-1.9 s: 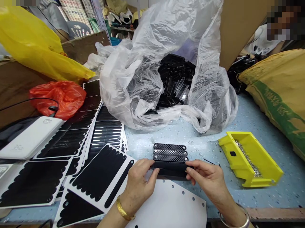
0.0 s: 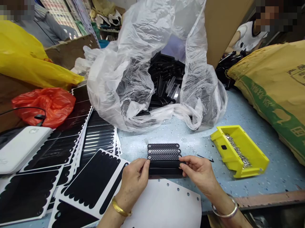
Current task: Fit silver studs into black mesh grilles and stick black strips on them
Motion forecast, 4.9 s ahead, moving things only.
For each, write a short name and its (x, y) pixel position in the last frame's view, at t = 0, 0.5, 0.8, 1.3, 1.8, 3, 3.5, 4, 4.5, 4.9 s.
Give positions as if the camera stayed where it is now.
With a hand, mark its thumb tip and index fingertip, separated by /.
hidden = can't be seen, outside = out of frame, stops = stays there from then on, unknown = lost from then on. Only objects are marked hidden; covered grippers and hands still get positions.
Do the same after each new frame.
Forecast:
right hand: (180, 163)/(178, 161) (181, 164)/(179, 164) (182, 166)/(179, 170) (183, 168)/(178, 170) (181, 163)/(181, 161) (181, 162)/(184, 165) stops

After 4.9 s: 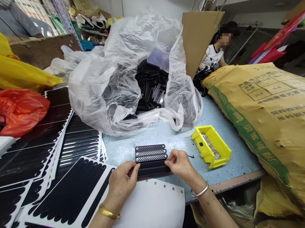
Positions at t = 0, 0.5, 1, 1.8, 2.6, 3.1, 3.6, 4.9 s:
white backing sheet with black strips: (108, 192) (108, 192) (108, 192) (108, 192) (108, 192) (122, 203) (125, 211) hidden
left hand: (139, 164)/(138, 171) (139, 163)/(138, 171) (163, 187)/(170, 170) (129, 173)/(129, 165) (122, 191)/(122, 199) outside outside unknown
right hand: (167, 161)/(170, 163) (172, 155)/(173, 162) (167, 161)/(169, 168) (168, 161)/(169, 169) (179, 159)/(179, 169) outside/(112, 226) outside (184, 161)/(182, 157)

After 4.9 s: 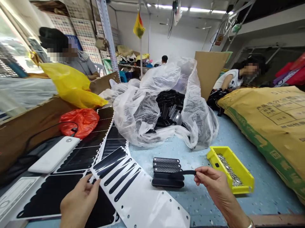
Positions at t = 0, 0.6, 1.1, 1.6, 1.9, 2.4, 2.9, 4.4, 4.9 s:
black adhesive strip: (182, 173) (168, 165) (167, 168) (167, 169) (167, 169) (168, 169) (167, 168) (165, 167) (173, 167)
right hand: (196, 173)/(196, 170) (183, 166)/(182, 164) (179, 166)/(178, 166) (179, 167)/(179, 167) (178, 168)/(178, 167) (179, 168)/(178, 167) (178, 167)/(178, 166) (173, 165)/(172, 165) (186, 165)/(188, 163)

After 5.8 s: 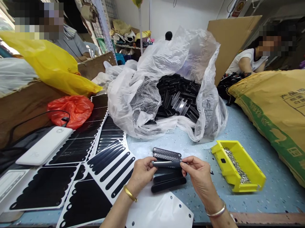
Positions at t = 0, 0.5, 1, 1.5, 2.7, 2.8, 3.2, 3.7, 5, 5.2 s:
left hand: (156, 167)/(159, 162) (157, 167)/(158, 162) (158, 167)/(158, 162) (157, 166)/(158, 161) (158, 161)/(159, 162) stops

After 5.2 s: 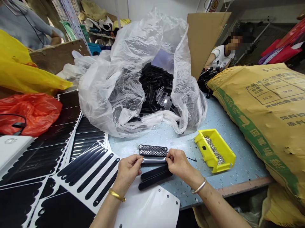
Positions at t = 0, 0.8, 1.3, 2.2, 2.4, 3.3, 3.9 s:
left hand: (144, 158)/(144, 160) (144, 157)/(144, 160) (144, 157)/(144, 159) (141, 158)/(142, 156) (156, 174)/(166, 164) (161, 174)/(166, 165) (162, 177)/(167, 165)

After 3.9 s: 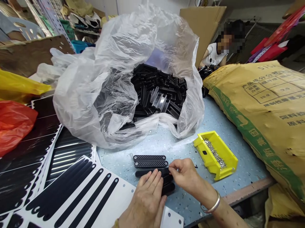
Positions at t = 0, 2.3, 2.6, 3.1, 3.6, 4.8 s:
black adhesive strip: (152, 172) (149, 183) stops
white backing sheet with black strips: (117, 206) (117, 206) (121, 208) (126, 209) (119, 203) (112, 227)
black mesh grille with studs: (152, 174) (150, 185) stops
right hand: (172, 166)/(168, 171) (180, 204)/(188, 221) unknown

